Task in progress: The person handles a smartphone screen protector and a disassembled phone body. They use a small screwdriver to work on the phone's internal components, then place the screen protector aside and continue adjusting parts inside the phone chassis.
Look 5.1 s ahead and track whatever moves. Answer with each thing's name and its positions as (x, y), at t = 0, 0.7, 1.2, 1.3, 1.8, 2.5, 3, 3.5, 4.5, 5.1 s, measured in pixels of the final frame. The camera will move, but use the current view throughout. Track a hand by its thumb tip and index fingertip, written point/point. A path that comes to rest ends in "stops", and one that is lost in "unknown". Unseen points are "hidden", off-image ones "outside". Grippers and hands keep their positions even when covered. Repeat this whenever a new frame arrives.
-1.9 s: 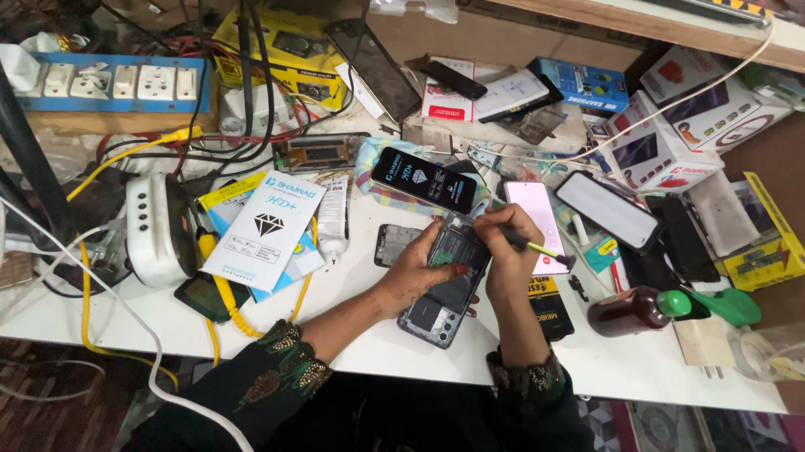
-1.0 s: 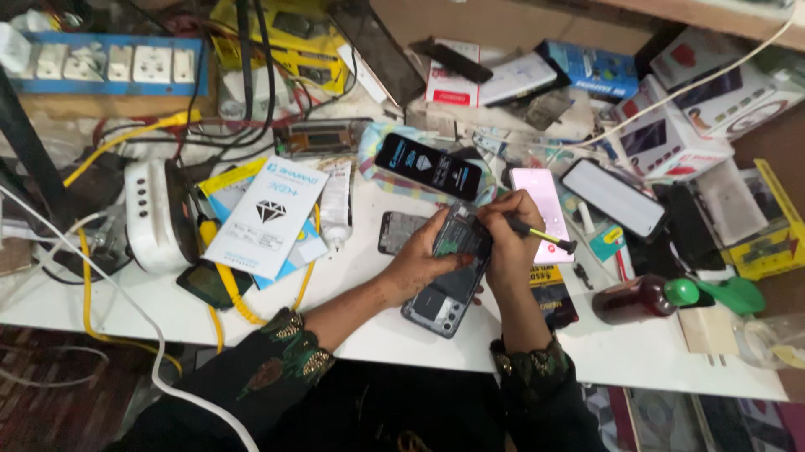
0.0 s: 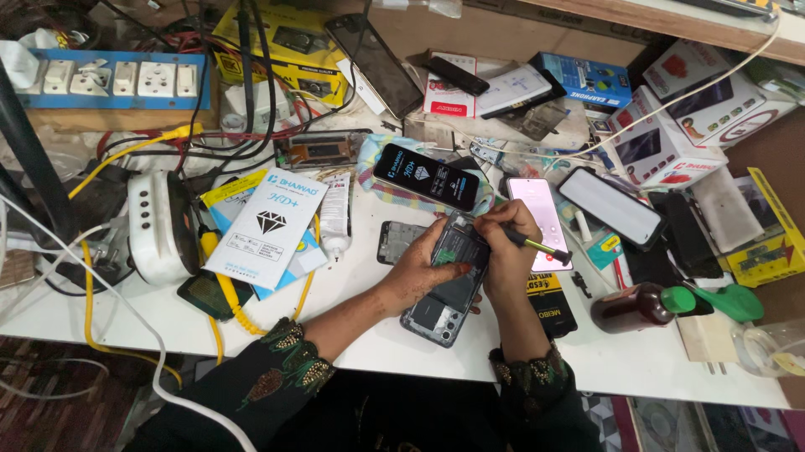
small black and yellow-green screwdriver: (523, 241) (513, 241) (525, 247) (504, 278) (343, 404) (303, 405) (363, 365) (520, 287) (514, 242) (511, 240)
left hand: (466, 270)/(465, 221) (466, 268)/(463, 220) (461, 256)/(457, 205) (462, 254)/(456, 202) (460, 256)/(454, 206) (458, 258)/(454, 205) (460, 257)/(457, 208) (459, 255)/(454, 209) (466, 270)/(466, 227) (466, 268)/(459, 221)
right hand: (482, 222)/(490, 224) (472, 223)/(482, 225) (493, 218)/(489, 215) (468, 243)/(472, 238) (318, 374)/(322, 370) (266, 388)/(282, 358) (325, 344)/(344, 326) (480, 246)/(478, 236) (473, 233)/(481, 231) (471, 227)/(477, 224)

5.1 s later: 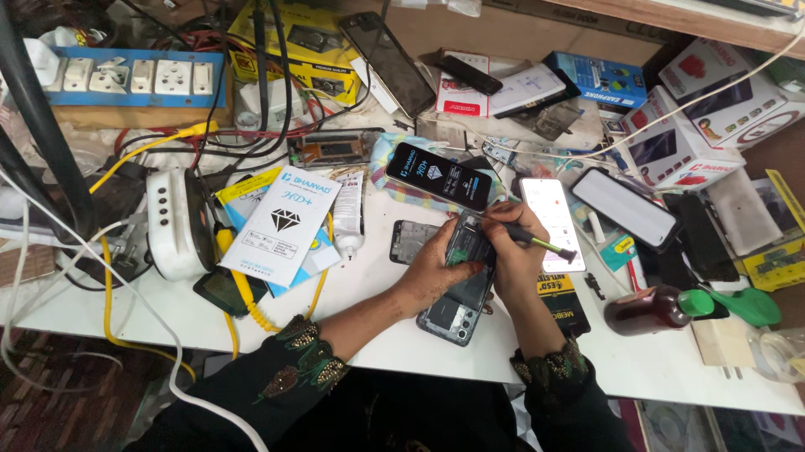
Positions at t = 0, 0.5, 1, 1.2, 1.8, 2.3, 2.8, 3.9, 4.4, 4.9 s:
right hand: (487, 225)/(493, 223) (481, 228)/(489, 227) (485, 235)/(491, 230) (482, 234)/(488, 232) (487, 235)/(492, 232) (479, 231)/(485, 230) (478, 224)/(482, 223) (493, 217)/(495, 210) (482, 233)/(486, 230) (471, 234)/(480, 232)

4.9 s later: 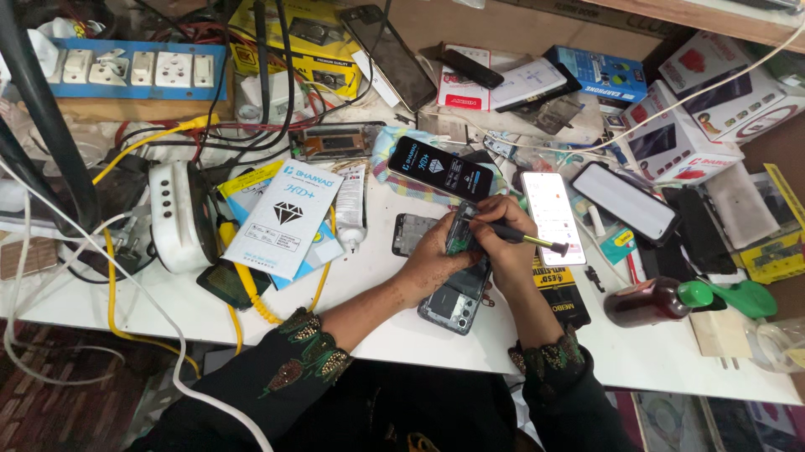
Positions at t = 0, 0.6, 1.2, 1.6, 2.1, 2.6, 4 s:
small black and yellow-green screwdriver: (518, 236) (519, 232) (526, 230) (515, 243) (507, 264) (498, 249) (527, 242)
right hand: (472, 227)/(481, 224) (480, 215)/(485, 215) (499, 202)/(491, 201) (497, 210)/(504, 198) (478, 233)/(505, 211) (482, 215)/(497, 203) (512, 209)/(514, 200)

